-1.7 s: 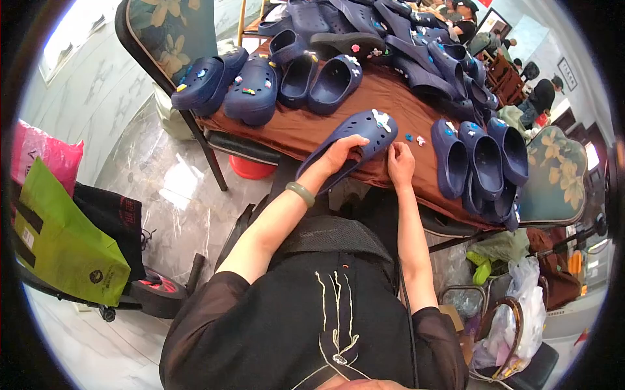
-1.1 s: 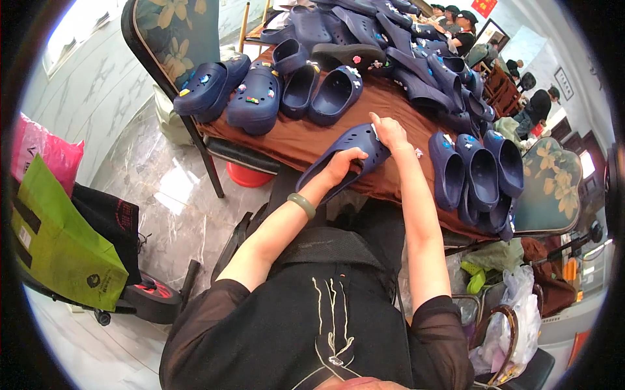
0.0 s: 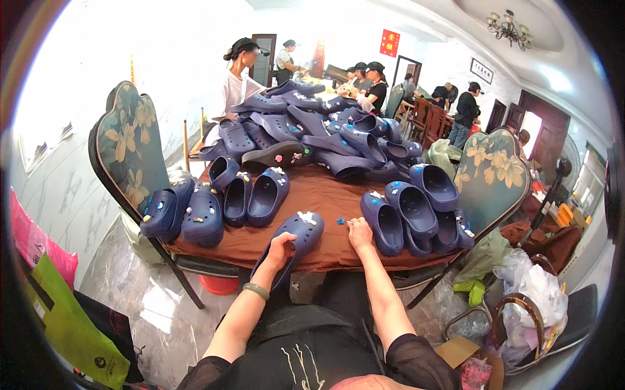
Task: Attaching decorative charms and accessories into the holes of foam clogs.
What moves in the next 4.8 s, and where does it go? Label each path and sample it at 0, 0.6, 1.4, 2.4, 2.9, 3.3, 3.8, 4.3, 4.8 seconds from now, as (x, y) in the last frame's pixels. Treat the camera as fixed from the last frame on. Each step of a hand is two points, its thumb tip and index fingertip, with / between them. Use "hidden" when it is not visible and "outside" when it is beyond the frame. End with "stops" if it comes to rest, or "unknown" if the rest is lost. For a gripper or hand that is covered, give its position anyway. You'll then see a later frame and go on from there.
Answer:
small pink and white charm: (349, 223) (349, 223) (350, 223) (288, 226) (281, 236) (284, 237) (282, 242) (271, 227) (274, 226)
left hand: (292, 234)/(298, 236) (295, 233)/(296, 233) (295, 236)/(296, 238) (302, 245)/(301, 236) (304, 248)/(304, 238) (305, 248)/(306, 239) (302, 248)/(304, 241) (286, 228)/(291, 225) (296, 239)/(294, 230)
right hand: (349, 222)/(352, 223) (356, 218)/(359, 219) (350, 223)/(353, 224) (300, 224)/(298, 219) (296, 232)/(291, 230) (303, 234)/(291, 234) (296, 246)/(287, 240) (350, 204)/(349, 202) (338, 222)/(340, 218)

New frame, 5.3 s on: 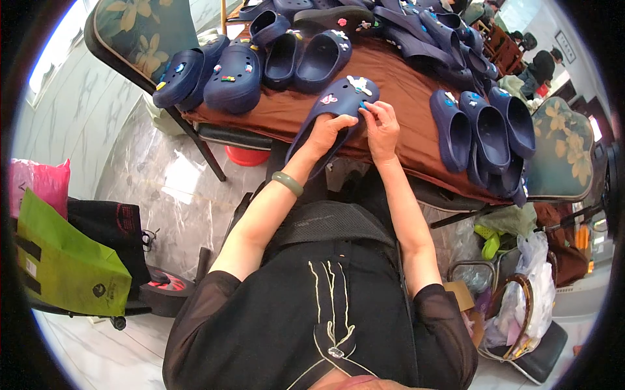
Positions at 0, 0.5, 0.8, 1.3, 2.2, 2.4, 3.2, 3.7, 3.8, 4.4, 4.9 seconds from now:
small blue flower charm: (362, 104) (358, 108) (360, 106) (363, 112) (363, 115) (363, 118) (362, 107) (368, 120) (367, 120) (365, 110) (360, 103)
left hand: (353, 118)/(353, 114) (352, 118)/(356, 108) (353, 117)/(357, 109) (352, 130)/(358, 111) (353, 140)/(361, 119) (354, 139)/(361, 122) (354, 128)/(359, 118) (352, 137)/(360, 128) (352, 138)/(360, 129) (356, 127)/(361, 118) (356, 132)/(350, 125)
right hand: (362, 111)/(367, 104) (369, 117)/(362, 108) (367, 116)/(363, 105) (364, 113)/(376, 98) (366, 113)/(371, 98) (361, 117)/(370, 100) (370, 116)/(368, 106) (374, 120)/(376, 115) (373, 120)/(375, 115) (373, 115)/(371, 107) (365, 121)/(370, 107)

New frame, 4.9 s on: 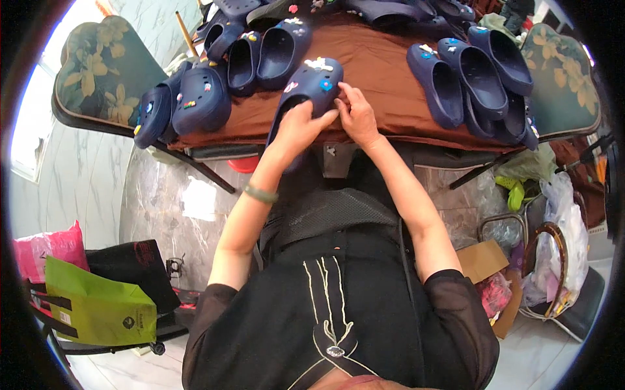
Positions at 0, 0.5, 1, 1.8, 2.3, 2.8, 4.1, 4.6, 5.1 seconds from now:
navy foam clog with pink and blue charms: (306, 100) (307, 109) (366, 78) (388, 60) (436, 27) (414, 36) (399, 41) stops
left hand: (329, 115)/(323, 109) (288, 138)/(283, 107) (350, 105)/(347, 89) (302, 172)/(301, 165) (299, 173)/(300, 168) (299, 173)/(301, 168) (300, 171)/(301, 165) (238, 129)/(232, 122) (217, 66)/(200, 58)
right hand: (339, 100)/(339, 85) (340, 97)/(340, 90) (385, 99)/(386, 82) (408, 80)/(414, 62) (434, 26)/(431, 19) (404, 41)/(417, 34) (377, 90)/(380, 85) (382, 88)/(382, 84) (382, 90)/(383, 86)

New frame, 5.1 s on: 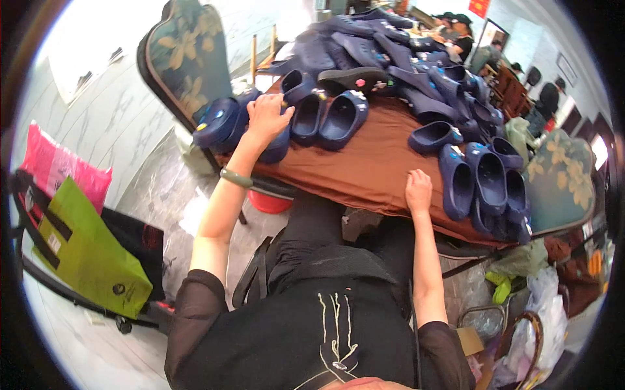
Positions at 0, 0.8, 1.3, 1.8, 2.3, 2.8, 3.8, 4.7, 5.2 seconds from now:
navy foam clog with yellow and lettering charms: (297, 85) (344, 85) (344, 178) (342, 184) (338, 183) (339, 183) (337, 191) (345, 173) (346, 176)
white and blue cartoon charm: hidden hidden (380, 152) (378, 171) (368, 161) (379, 150) stops
long blue and white lettering charm: hidden hidden (352, 151) (350, 165) (345, 163) (344, 162) (336, 155) (407, 161) (407, 161)
yellow heart charm: hidden (367, 58) (373, 167) (362, 188) (363, 184) (364, 183) (366, 190) (365, 170) (363, 176)
left hand: (290, 109)/(278, 95) (319, 126)/(324, 112) (303, 207)/(313, 196) (353, 167)/(358, 165) (351, 169)/(356, 164) (352, 168)/(354, 163) (352, 179)/(352, 167) (346, 153)/(355, 153) (346, 158)/(353, 156)
right hand: (411, 175)/(412, 172) (408, 176)/(409, 175) (383, 159)/(380, 147) (368, 182)/(372, 163) (365, 161)/(372, 162) (375, 148)/(379, 154) (341, 165)/(342, 161) (370, 163)/(384, 175) (360, 164)/(370, 185)

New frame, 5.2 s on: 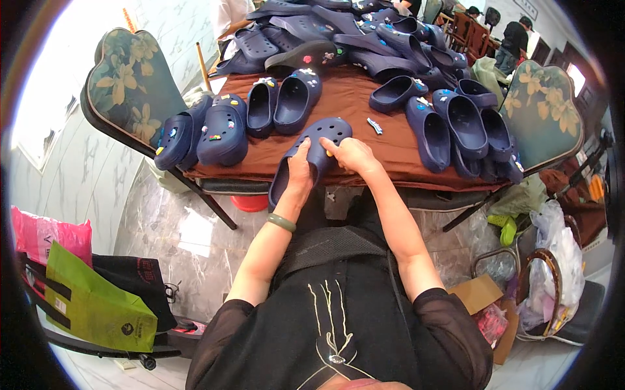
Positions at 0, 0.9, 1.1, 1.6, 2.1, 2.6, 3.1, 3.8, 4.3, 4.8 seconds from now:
navy foam clog with yellow and lettering charms: (312, 156) (311, 154) (296, 157) (295, 158) (302, 158) (301, 163) (304, 158) (302, 158) (294, 168) (295, 167)
white and blue cartoon charm: (338, 124) (338, 124) (338, 124) (335, 125) (314, 122) (316, 132) (323, 129) (321, 131) hidden hidden
long blue and white lettering charm: (374, 126) (374, 126) (374, 126) (374, 126) (374, 126) (374, 126) (374, 126) (371, 116) (295, 140) (299, 142)
yellow heart charm: (330, 152) (336, 154) (376, 135) (379, 144) (379, 144) (379, 144) (379, 144) (379, 144) hidden hidden
left hand: (307, 138)/(315, 135) (303, 136)/(312, 131) (284, 144)/(292, 140) (285, 145)/(295, 142) (300, 138)/(309, 136) (306, 143)/(313, 139) (307, 140)/(315, 135) (309, 155)/(313, 140) (310, 156)/(313, 137) (315, 156)/(316, 140)
right hand: (322, 141)/(340, 159) (336, 148)/(332, 162) (372, 138)/(374, 135) (337, 128)/(340, 121) (326, 122)/(325, 117) (335, 136)/(331, 129) (352, 109)/(352, 109) (376, 120)/(375, 116) (310, 137)/(300, 133) (317, 145)/(310, 143)

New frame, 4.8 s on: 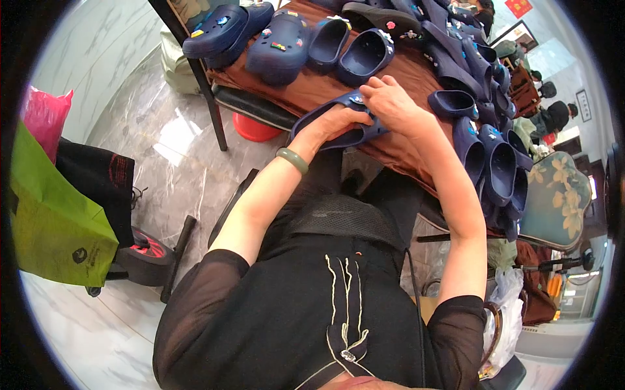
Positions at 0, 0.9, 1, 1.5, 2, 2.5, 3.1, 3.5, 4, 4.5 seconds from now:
navy foam clog with yellow and lettering charms: (342, 121) (352, 121) (346, 120) (358, 115) (357, 105) (359, 106) (360, 108) (359, 118) (361, 126) (360, 127)
white and blue cartoon charm: hidden hidden hidden (394, 108) (389, 88) (393, 91) (397, 91) (397, 101) (395, 107) (398, 111)
long blue and white lettering charm: (357, 98) (362, 96) (352, 96) (356, 94) (360, 82) (361, 85) (363, 87) (362, 96) (356, 106) (361, 107)
yellow heart charm: hidden hidden hidden hidden (423, 140) (425, 143) (426, 144) (427, 144) (386, 134) (384, 135)
left hand: (370, 121)/(376, 105) (366, 118)/(376, 109) (366, 119)/(374, 110) (357, 107)/(363, 103) (362, 85)/(366, 85) (363, 89)/(366, 92) (369, 92)/(373, 94) (367, 102)/(371, 104) (360, 112)/(369, 115) (365, 120)/(373, 122)
right hand: (377, 111)/(369, 105) (369, 96)/(364, 90) (363, 100)/(357, 93) (421, 112)/(425, 110) (417, 138)/(424, 139) (421, 139)/(426, 140) (421, 141)/(427, 141) (426, 143)/(428, 141) (387, 135)/(389, 129) (385, 136)/(405, 132)

